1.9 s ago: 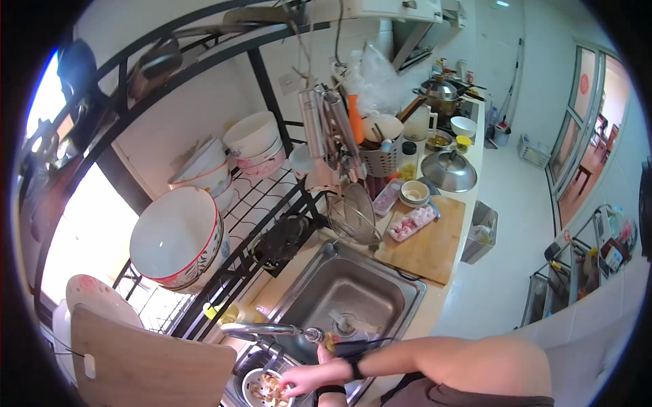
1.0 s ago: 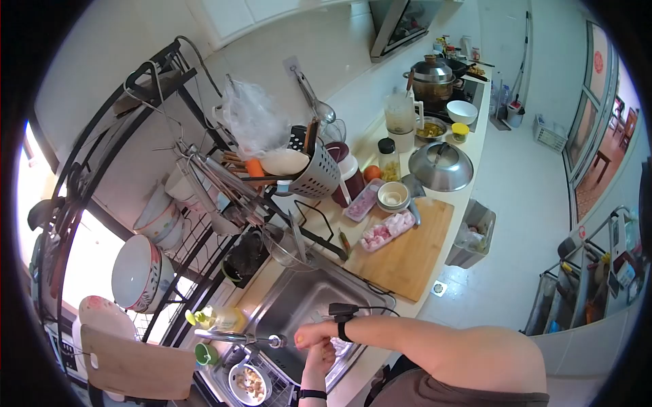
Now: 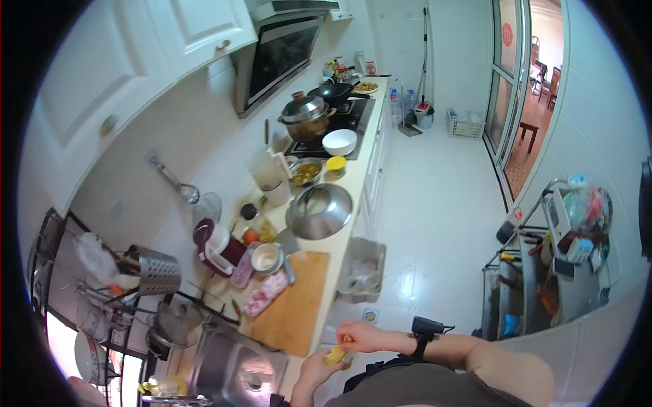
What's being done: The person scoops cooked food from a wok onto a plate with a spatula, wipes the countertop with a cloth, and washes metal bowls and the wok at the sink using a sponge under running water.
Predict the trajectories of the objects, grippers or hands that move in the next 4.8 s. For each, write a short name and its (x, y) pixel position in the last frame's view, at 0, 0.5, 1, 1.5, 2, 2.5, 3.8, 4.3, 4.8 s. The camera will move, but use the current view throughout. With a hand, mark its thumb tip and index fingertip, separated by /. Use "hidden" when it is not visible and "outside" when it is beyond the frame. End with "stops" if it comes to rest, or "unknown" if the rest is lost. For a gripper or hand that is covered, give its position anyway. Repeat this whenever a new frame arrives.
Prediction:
yellow cloth: (335, 355) (448, 219) (444, 137) (416, 104) (412, 92) (402, 90) (367, 81) (384, 73) (414, 97)
black wok with wooden handle: (331, 93) (331, 93) (331, 93) (331, 93) (331, 93) (331, 93) (339, 78) (365, 71) (404, 95)
metal spatula: hidden hidden hidden (344, 91) (344, 91) (344, 91) (347, 81) (369, 73) (404, 101)
left hand: (344, 364)/(332, 355) (448, 227)/(443, 224) (447, 141)/(440, 139) (416, 93)/(412, 93) (389, 99)/(384, 99) (356, 109)/(353, 109) (362, 84)/(365, 85) (397, 76)/(396, 78) (446, 98)/(447, 102)
right hand: (343, 351)/(341, 343) (455, 217)/(447, 205) (448, 140)/(448, 135) (415, 101)/(410, 103) (409, 87)/(405, 90) (399, 85)/(396, 88) (361, 77)/(360, 80) (372, 72)/(371, 76) (409, 94)/(407, 99)

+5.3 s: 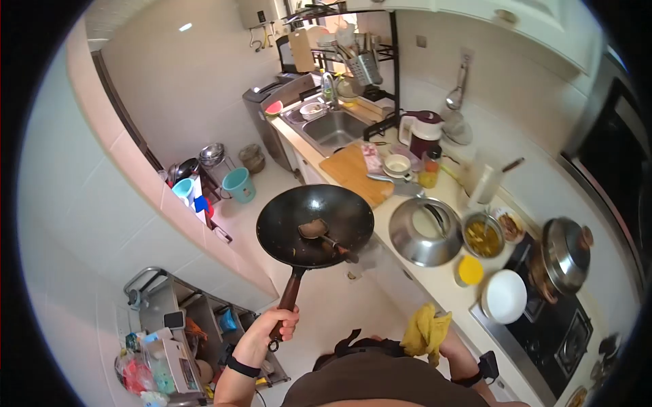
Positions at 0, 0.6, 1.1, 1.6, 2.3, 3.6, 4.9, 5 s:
yellow cloth: (426, 332) (355, 268) (341, 226) (305, 185) (309, 200) (286, 123) (291, 127) (291, 127)
black wok with wooden handle: (315, 226) (294, 137) (316, 118) (334, 125) (332, 135) stops
metal spatula: (326, 237) (299, 144) (317, 125) (343, 133) (346, 136) (346, 136) (332, 128) (328, 126)
chrome faucet lever: hidden hidden hidden hidden hidden (293, 79) (323, 105) (323, 106)
left hand: (296, 317)/(295, 312) (268, 165)/(268, 166) (288, 124)/(287, 125) (298, 122)/(295, 122) (298, 124)/(300, 119) (279, 103)/(282, 100) (311, 103)/(313, 98) (303, 109)/(305, 106)
right hand: (420, 330)/(419, 319) (339, 239)/(342, 240) (329, 192)/(337, 196) (303, 148)/(310, 154) (297, 165)/(309, 170) (298, 114)/(301, 115) (332, 122)/(335, 122) (329, 117)/(331, 119)

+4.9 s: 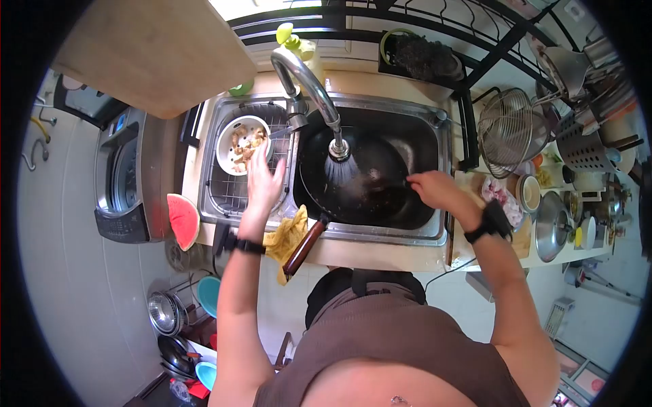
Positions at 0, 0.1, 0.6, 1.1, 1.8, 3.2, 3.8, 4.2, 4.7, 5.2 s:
black wok with wooden handle: (354, 175) (354, 175) (355, 175) (357, 176) (362, 174) (368, 172) (366, 171) (371, 178) (352, 183) (368, 187)
metal spatula: (390, 183) (397, 193) (373, 183) (379, 185) (364, 170) (366, 194) (367, 172) (420, 206) (419, 177) (420, 176)
left hand: (281, 162)/(268, 145) (286, 198)/(270, 181) (306, 250)/(297, 235) (290, 234)/(285, 218) (290, 230)/(286, 214) (291, 231)/(286, 217) (294, 231)/(289, 216) (311, 243)/(306, 239) (337, 235)/(326, 236) (363, 246)/(355, 255)
right hand: (416, 188)/(410, 179) (421, 195)/(417, 189) (389, 202)/(385, 198) (392, 196)/(388, 187) (381, 182)/(378, 173) (380, 194)/(379, 187) (379, 182)/(382, 173) (434, 203)/(434, 200) (424, 194)/(425, 190) (428, 204)/(426, 191)

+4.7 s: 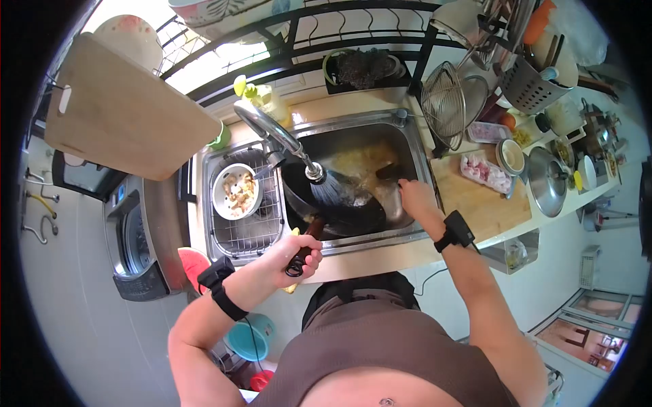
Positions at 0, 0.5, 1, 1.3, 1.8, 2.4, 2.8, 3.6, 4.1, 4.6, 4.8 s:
black wok with wooden handle: (334, 198) (357, 196) (340, 196) (321, 196) (325, 187) (330, 192) (330, 192) (327, 187) stops
metal spatula: (393, 176) (392, 175) (375, 163) (365, 156) stops
steel wool scrubber: (365, 67) (365, 67) (365, 67) (359, 70) (340, 175) (322, 189) (322, 189) (326, 181) (366, 179) (334, 198) (340, 205)
curved chrome faucet spout: (272, 128) (272, 128) (272, 128) (272, 128) (272, 128) (266, 112) (281, 87) stops
left hand: (321, 243)/(312, 246) (334, 242)/(328, 251) (308, 262)/(301, 267) (287, 278)/(282, 277) (281, 264)/(283, 258) (281, 256)/(279, 249) (282, 256)/(278, 249) (280, 249)/(276, 241) stops
right hand: (403, 190)/(403, 186) (411, 198)/(406, 187) (367, 138)/(368, 123) (352, 72)/(364, 54) (342, 171)/(344, 160) (301, 151)/(308, 147) (320, 114)/(324, 113) (321, 187)/(325, 171) (368, 195)/(362, 186) (340, 208)/(332, 199) (342, 215)/(331, 208)

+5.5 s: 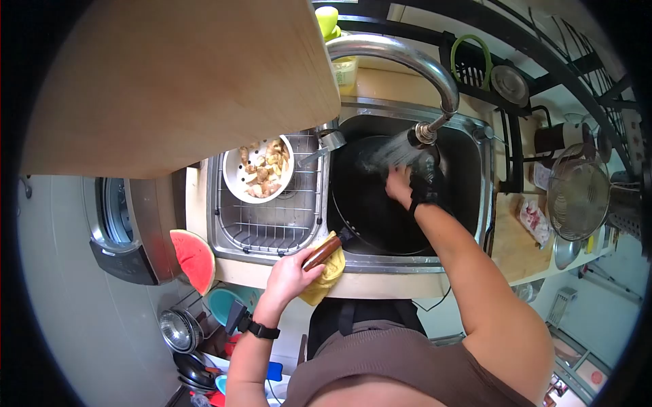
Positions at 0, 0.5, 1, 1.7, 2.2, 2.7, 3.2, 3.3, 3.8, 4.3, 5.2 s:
yellow cloth: (325, 273) (325, 273) (325, 273) (325, 273) (325, 273) (325, 273) (322, 262) (320, 265) (392, 196) (377, 186) (399, 177)
steel wool scrubber: (398, 173) (415, 231) (380, 201) (436, 171) (390, 230) hidden hidden hidden hidden hidden hidden
left hand: (323, 267)/(314, 251) (323, 268)/(316, 251) (324, 268)/(315, 252) (325, 268)/(316, 252) (325, 267)/(317, 251) (347, 275)/(337, 263) (315, 288)/(315, 275) (309, 281)/(305, 275) (408, 197)/(398, 185) (381, 161)/(365, 157) (406, 174)/(406, 171)
right hand: (387, 180)/(390, 165) (424, 229)/(414, 225) (383, 215)/(376, 192) (430, 187)/(426, 181) (396, 234)/(390, 229) (426, 200)/(421, 188) (400, 246)/(392, 236) (398, 252)/(390, 241) (421, 199)/(407, 179) (394, 194)/(388, 179) (400, 170)/(405, 167)

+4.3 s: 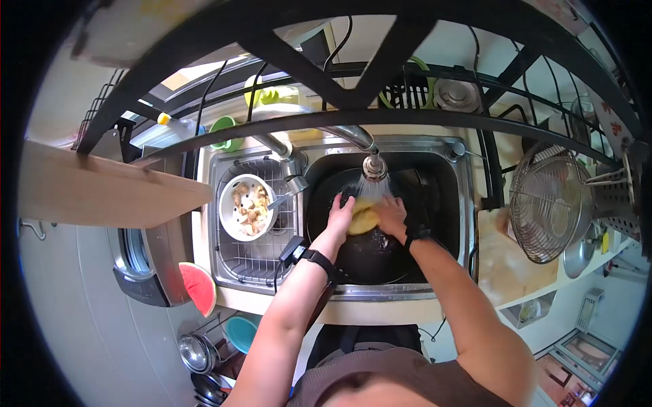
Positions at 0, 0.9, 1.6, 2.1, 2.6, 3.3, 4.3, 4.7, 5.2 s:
yellow cloth: (362, 218) (380, 207) (346, 241) (365, 210) (374, 199) (374, 205) (390, 237) (412, 278) (435, 280)
left hand: (352, 195)/(341, 193) (372, 206)/(376, 203) (323, 198)/(336, 196) (346, 202)/(347, 205) (373, 177)/(379, 172) (386, 205)/(387, 206) (398, 255)/(379, 235) (293, 203)/(290, 204) (336, 316)/(321, 309)
right hand: (375, 224)/(368, 210) (376, 201)/(383, 197) (338, 242)/(337, 234) (374, 217)/(374, 210) (372, 212)/(375, 203) (378, 194)/(363, 193) (385, 222)/(382, 222) (415, 286)/(419, 277) (441, 295)/(447, 285)

